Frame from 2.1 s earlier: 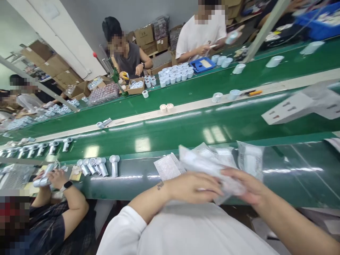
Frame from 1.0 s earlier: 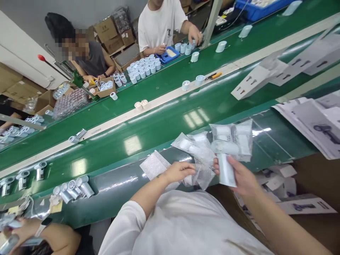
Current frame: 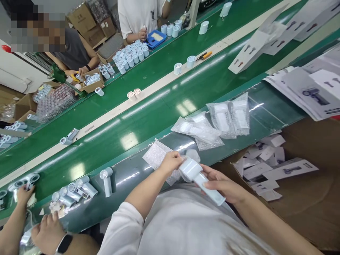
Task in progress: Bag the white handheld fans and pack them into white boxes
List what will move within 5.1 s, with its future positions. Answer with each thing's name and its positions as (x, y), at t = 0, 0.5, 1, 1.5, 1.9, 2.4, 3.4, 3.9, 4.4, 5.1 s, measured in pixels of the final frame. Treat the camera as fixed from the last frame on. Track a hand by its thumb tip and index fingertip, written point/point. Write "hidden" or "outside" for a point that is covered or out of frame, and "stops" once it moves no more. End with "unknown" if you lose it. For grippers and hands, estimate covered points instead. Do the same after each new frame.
white handheld fan: (201, 180) (188, 201) (182, 197) (182, 211) (183, 217) (207, 211) outside (248, 135) (211, 120) (211, 120)
white handheld fan: (107, 181) (107, 181) (107, 181) (107, 181) (107, 181) (107, 181) (107, 181) (107, 181) (108, 182) (196, 167)
bubble wrap bag: (183, 164) (184, 160) (172, 167) (167, 156) (168, 160) (191, 153) (270, 176) (233, 140) (210, 119) (210, 119)
bubble wrap bag: (160, 157) (160, 157) (160, 157) (160, 157) (160, 157) (160, 157) (160, 157) (160, 157) (160, 157) (168, 160)
left hand: (183, 158)/(178, 162) (184, 162)/(178, 171) (164, 168)/(162, 169) (165, 181)/(170, 176) (172, 187)/(177, 182) (180, 178)/(185, 173) (296, 196)/(304, 197) (144, 184)/(144, 181) (116, 183)/(116, 187) (171, 179)/(173, 178)
right hand: (206, 182)/(193, 161) (198, 199)/(178, 167) (187, 192)/(177, 173) (185, 193)/(180, 172) (184, 190)/(187, 168) (201, 184)/(207, 175) (310, 164)/(293, 173) unknown

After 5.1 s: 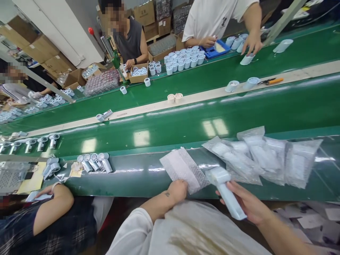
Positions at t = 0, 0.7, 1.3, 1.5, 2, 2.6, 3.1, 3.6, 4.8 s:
white handheld fan: (226, 191) (210, 188) (210, 188) (213, 190) (225, 199) (206, 152) (211, 155) stops
white handheld fan: (105, 162) (105, 162) (105, 162) (105, 162) (105, 162) (102, 164) (179, 156) (229, 204) (256, 222)
bubble wrap bag: (187, 170) (184, 160) (185, 161) (185, 162) (228, 200) (207, 152) (211, 155) stops
bubble wrap bag: (173, 167) (173, 167) (173, 167) (173, 167) (173, 167) (173, 167) (173, 167) (191, 175) (207, 179)
left hand: (185, 189)/(188, 190) (185, 172)/(185, 173) (190, 181)/(190, 178) (197, 188)/(197, 179) (214, 200)/(220, 186) (109, 169)/(108, 173) (176, 168)/(177, 174) (176, 158)/(177, 157) (215, 198)/(213, 200)
right hand: (223, 181)/(222, 180) (201, 179)/(196, 170) (201, 175)/(203, 172) (202, 177)/(206, 174) (223, 178)/(221, 182) (206, 163)/(207, 153) (179, 156)/(180, 156) (226, 198)/(229, 195) (246, 215)/(226, 198)

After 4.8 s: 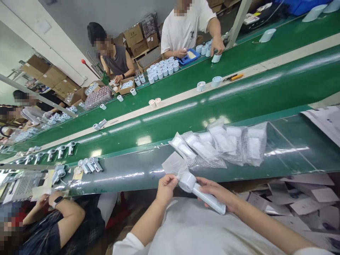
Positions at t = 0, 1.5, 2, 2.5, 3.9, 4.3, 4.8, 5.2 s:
white handheld fan: (201, 191) outside outside (323, 224) outside hidden hidden hidden
bubble wrap bag: (175, 166) outside outside outside outside hidden hidden hidden
white product box: hidden hidden outside hidden (326, 140) (320, 135) (255, 93) (196, 102)
left hand: (176, 178)/(177, 181) outside (332, 241)/(321, 224) (290, 222)/(283, 208) (332, 144)/outside outside/(338, 122) (233, 91)/(234, 93) (189, 102)/(189, 103)
right hand: (197, 188)/(191, 180) outside outside unknown

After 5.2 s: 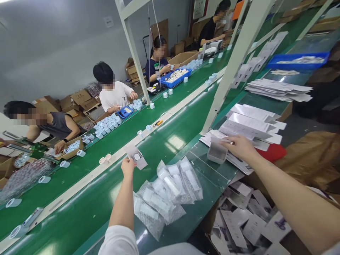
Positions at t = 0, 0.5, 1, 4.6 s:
bagged white handheld fan: (191, 178) (189, 170) (201, 162) hidden
white product box: (137, 157) (133, 165) stops
white product box: (217, 150) (214, 152) hidden (169, 143)
left hand: (131, 160)/(131, 161) (199, 189)/(202, 190) (194, 163)/(186, 152) (178, 181)/(180, 179)

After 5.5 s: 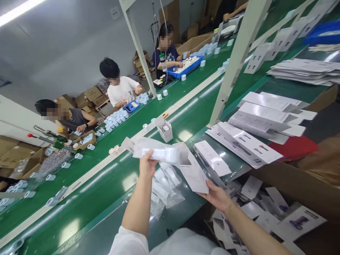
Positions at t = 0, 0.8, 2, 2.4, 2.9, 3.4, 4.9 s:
white handheld fan: hidden hidden (164, 175) (164, 175) (164, 175) (164, 175) (183, 165)
bubble wrap bag: hidden hidden (164, 175) (164, 175) (164, 175) (164, 175) (183, 166)
bagged white handheld fan: (155, 152) (163, 177) (188, 171) (186, 171) hidden hidden hidden
white product box: (192, 170) (191, 181) (189, 184) (188, 181) (143, 165) (110, 170) (120, 164)
left hand: (154, 150)/(150, 148) (165, 173)/(157, 167) (189, 186)/(183, 180) (185, 183)/(184, 180) (134, 168)/(129, 161) (106, 176)/(103, 172) (183, 171)/(177, 168)
right hand: (206, 180)/(200, 178) (190, 180)/(184, 166) (193, 182)/(190, 170) (192, 179)/(190, 177) (224, 168)/(232, 155) unknown

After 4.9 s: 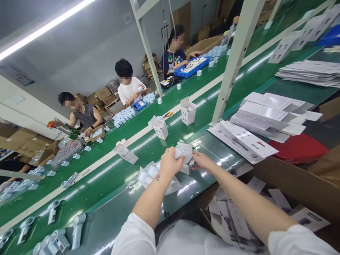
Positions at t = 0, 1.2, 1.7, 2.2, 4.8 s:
white product box: hidden (180, 160) (181, 157) (187, 155) (124, 153)
left hand: (181, 157)/(176, 154) (176, 164)/(173, 154) (176, 163)/(176, 157) (180, 156)/(181, 156) unknown

